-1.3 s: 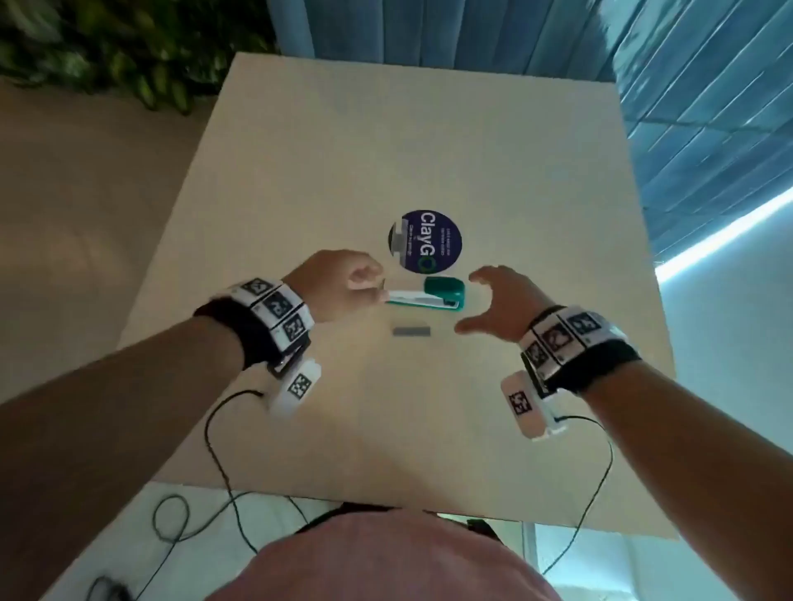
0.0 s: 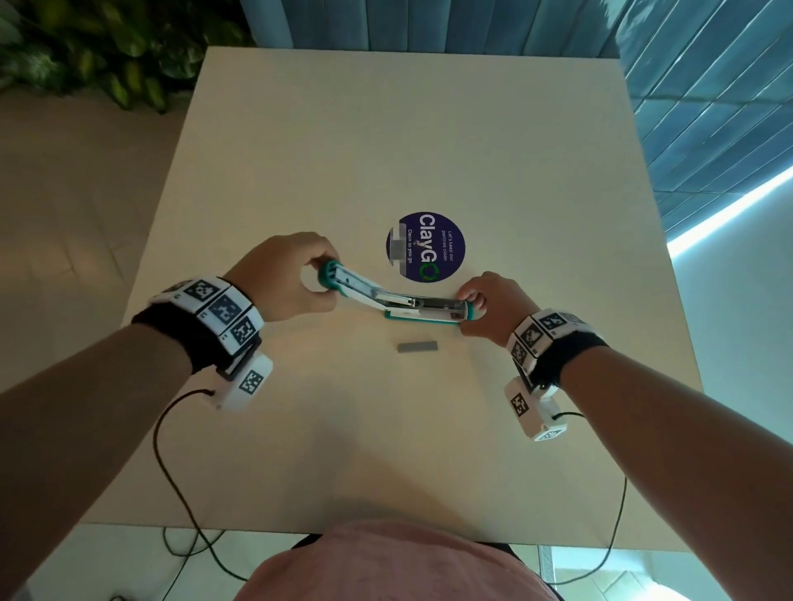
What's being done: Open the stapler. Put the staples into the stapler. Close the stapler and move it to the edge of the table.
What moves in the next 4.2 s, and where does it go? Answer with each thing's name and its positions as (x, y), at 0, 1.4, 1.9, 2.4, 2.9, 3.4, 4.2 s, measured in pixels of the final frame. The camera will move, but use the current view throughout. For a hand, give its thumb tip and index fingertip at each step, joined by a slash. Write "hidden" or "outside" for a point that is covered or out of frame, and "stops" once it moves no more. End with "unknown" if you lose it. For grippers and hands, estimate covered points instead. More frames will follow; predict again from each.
teal and white stapler: (406, 301) (383, 306) (386, 306) (388, 306) (388, 307) (419, 303) (447, 305)
gray strip of staples: (418, 347) hidden hidden (440, 305) (441, 307) hidden hidden
left hand: (333, 296)/(338, 272) (324, 321)/(326, 297) (322, 321)/(325, 297) (323, 322)/(325, 297) (323, 321)/(324, 296) (387, 296)/(390, 270) (440, 313)/(449, 291)
right hand: (459, 329)/(457, 303) (422, 318)/(420, 316) (438, 305)/(430, 304) (442, 304)/(433, 298) (453, 323)/(456, 296) stops

